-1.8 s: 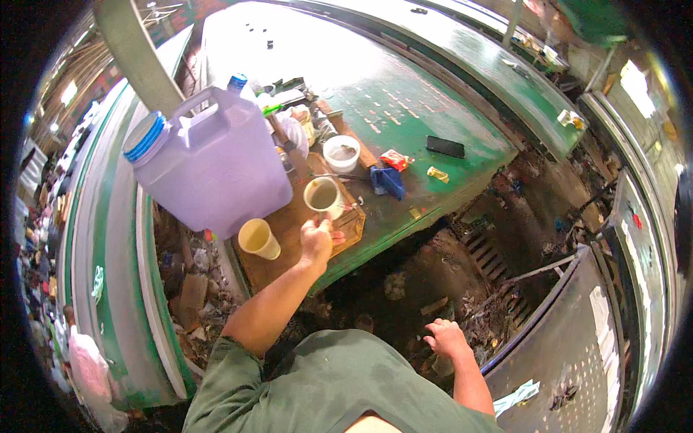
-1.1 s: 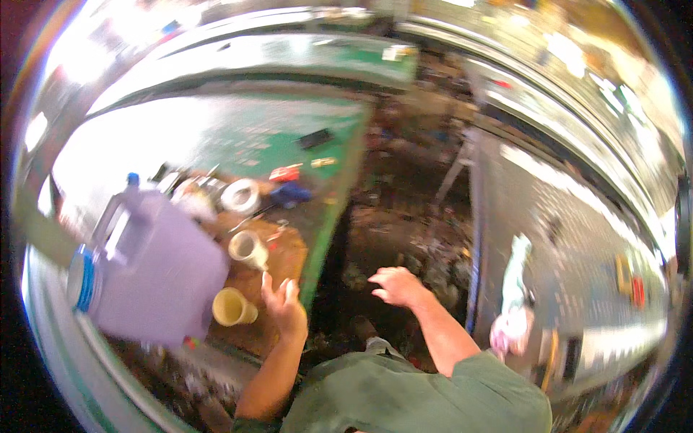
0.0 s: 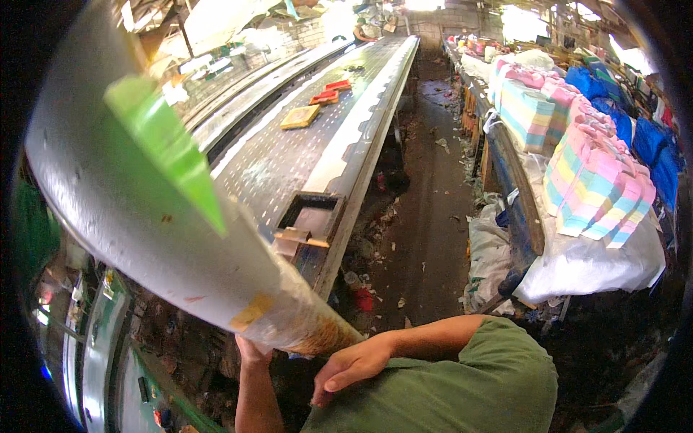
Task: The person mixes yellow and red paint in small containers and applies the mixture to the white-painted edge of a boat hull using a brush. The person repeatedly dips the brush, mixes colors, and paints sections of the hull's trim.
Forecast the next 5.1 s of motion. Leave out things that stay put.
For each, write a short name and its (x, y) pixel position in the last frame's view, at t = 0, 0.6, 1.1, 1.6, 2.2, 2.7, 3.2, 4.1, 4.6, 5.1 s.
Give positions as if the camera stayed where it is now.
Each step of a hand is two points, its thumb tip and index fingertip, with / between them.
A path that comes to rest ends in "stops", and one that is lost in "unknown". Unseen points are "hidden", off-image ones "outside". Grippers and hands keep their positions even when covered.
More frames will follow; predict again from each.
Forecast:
left hand: (243, 323)/(248, 303) (256, 310)/(255, 294) (245, 307)/(230, 304) (358, 265)/(350, 267) (366, 145)/(369, 143) (407, 91)/(408, 89) (400, 79)/(402, 77) (415, 52)/(418, 51) (407, 53)/(408, 53) (427, 44)/(426, 43)
right hand: (328, 391)/(317, 405) (396, 339)/(372, 336) (405, 273)/(388, 268) (431, 170)/(421, 166) (435, 115)/(429, 112) (452, 98)/(450, 96) (442, 67)/(439, 64) (453, 41)/(451, 39) (441, 45)/(440, 45) (453, 46)/(452, 45)

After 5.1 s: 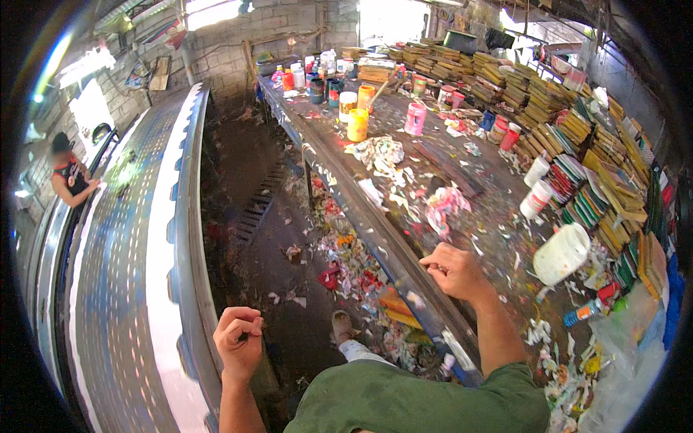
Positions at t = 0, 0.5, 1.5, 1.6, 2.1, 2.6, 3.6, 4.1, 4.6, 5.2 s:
yellow paint jar: (357, 126) (357, 126) (361, 125) (361, 125) (347, 106) (338, 121) (339, 121) (337, 121) (333, 103) (335, 108)
long paint-stained stirring stick: (376, 96) (376, 96) (372, 96) (373, 97) (340, 81) (317, 76) (324, 74) (323, 75) (311, 67) (314, 69)
left hand: (259, 319)/(255, 330) (249, 192)/(244, 184) (361, 145)/(363, 126) (360, 145)/(365, 128) (350, 124)/(356, 107) (334, 138)/(347, 125) (335, 138)/(348, 127) (334, 138)/(347, 126) (338, 119)/(345, 104) (338, 124)/(345, 109)
right hand: (432, 268)/(423, 263) (343, 162)/(337, 158) (363, 148)/(362, 141) (365, 149)/(364, 142) (344, 72)/(366, 72) (332, 81)/(334, 90) (343, 72)/(340, 82) (341, 74)/(338, 83) (313, 65)/(315, 77) (317, 68)/(320, 77)

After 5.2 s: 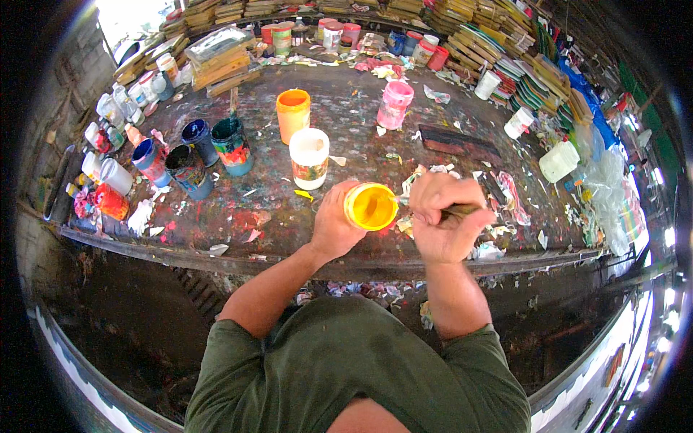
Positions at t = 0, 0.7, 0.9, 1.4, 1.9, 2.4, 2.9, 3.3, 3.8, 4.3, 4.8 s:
yellow paint jar: (370, 207) (363, 221) (360, 220) (338, 218) (192, 307) outside outside outside outside outside outside
long paint-stained stirring stick: (422, 212) (396, 217) (389, 206) (363, 213) (179, 358) outside outside outside outside outside outside
left hand: (375, 219)/(360, 185) (365, 236)/(357, 203) (362, 239)/(355, 205) (342, 235)/(319, 199) (213, 311)/(172, 315) outside outside outside outside outside outside
right hand: (493, 224)/(428, 212) (461, 207)/(404, 209) (448, 202)/(392, 202) (448, 215)/(383, 209) (178, 294)/(183, 330) unknown

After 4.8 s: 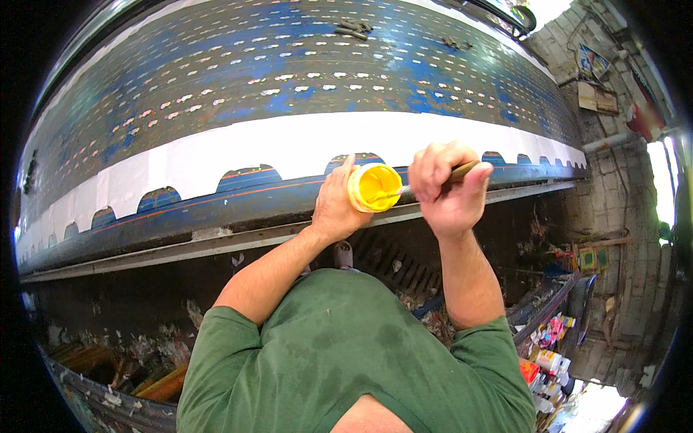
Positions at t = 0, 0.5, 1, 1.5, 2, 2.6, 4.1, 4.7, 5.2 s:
yellow paint jar: (375, 188) (381, 185) (398, 187) (395, 187) (386, 183) (372, 183) (392, 194) stops
long paint-stained stirring stick: (414, 187) (445, 201) (497, 195) (518, 191) (471, 207) (435, 196) (510, 222) (506, 222) (500, 217)
left hand: (374, 204)/(352, 155) (383, 198)/(355, 148) (394, 200)/(363, 148) (394, 201)/(359, 150) (386, 198)/(352, 145) (371, 205)/(342, 148) (394, 230)/(382, 171) (345, 223)/(359, 185) (387, 224)/(407, 180)
right hand: (496, 176)/(439, 180) (520, 231)/(468, 200) (588, 206)/(573, 200) (609, 218)/(597, 206) (539, 203)/(490, 197) (505, 189)/(447, 188) (606, 256)/(566, 250) (590, 254)/(543, 241) (592, 241)/(535, 228)

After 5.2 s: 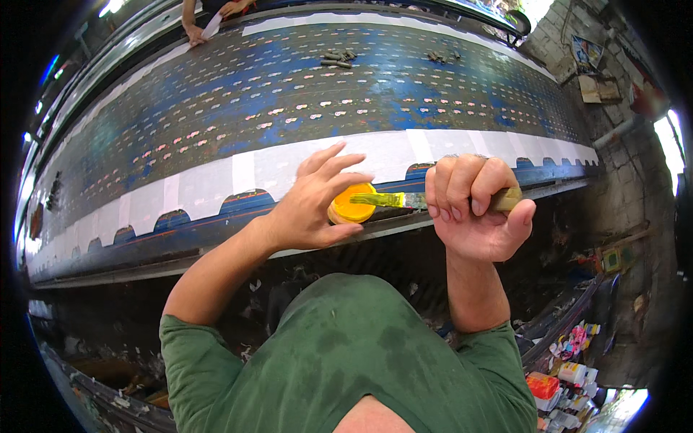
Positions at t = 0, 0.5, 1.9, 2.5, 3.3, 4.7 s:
yellow paint jar: (352, 202) (352, 202) (352, 202) (353, 201) (340, 161) outside
long paint-stained stirring stick: (427, 201) (439, 203) (479, 217) (534, 269) hidden (229, 378)
left hand: (355, 231)/(369, 188) (365, 233)/(373, 193) (319, 226)/(349, 200) (359, 232)/(335, 172) (358, 186)/(288, 134) outside
right hand: (551, 212)/(480, 210) (552, 204)/(503, 217) (604, 257)/(566, 256) (561, 265)/(548, 279) (473, 229)/(480, 235) (257, 392)/(242, 362)

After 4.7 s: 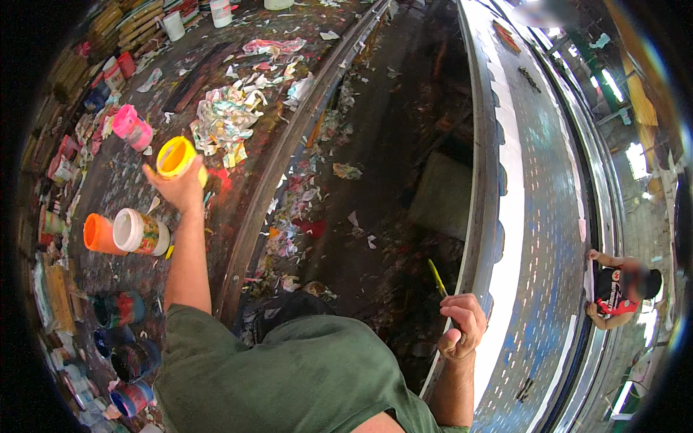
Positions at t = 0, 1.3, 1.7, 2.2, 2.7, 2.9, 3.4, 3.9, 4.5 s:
yellow paint jar: (181, 161) (176, 174) stops
long paint-stained stirring stick: (445, 297) (400, 323) (383, 322) (342, 297) (323, 273) (349, 274) (361, 272) (345, 305) outside
red paint jar: outside outside outside outside outside outside outside (180, 432) (246, 390)
left hand: (198, 157)/(148, 167) (192, 353)/(158, 350) (200, 363)/(160, 369) (189, 414)/outside outside outside outside (200, 426)/outside (271, 389)/(200, 381)
right hand: (443, 334)/(445, 311) (452, 339)/(441, 331) (442, 345)/(432, 334) (417, 321)/(405, 306) (403, 293)/(388, 278) (433, 302)/(417, 284) (446, 305)/(429, 285) (468, 366)/(449, 338) outside

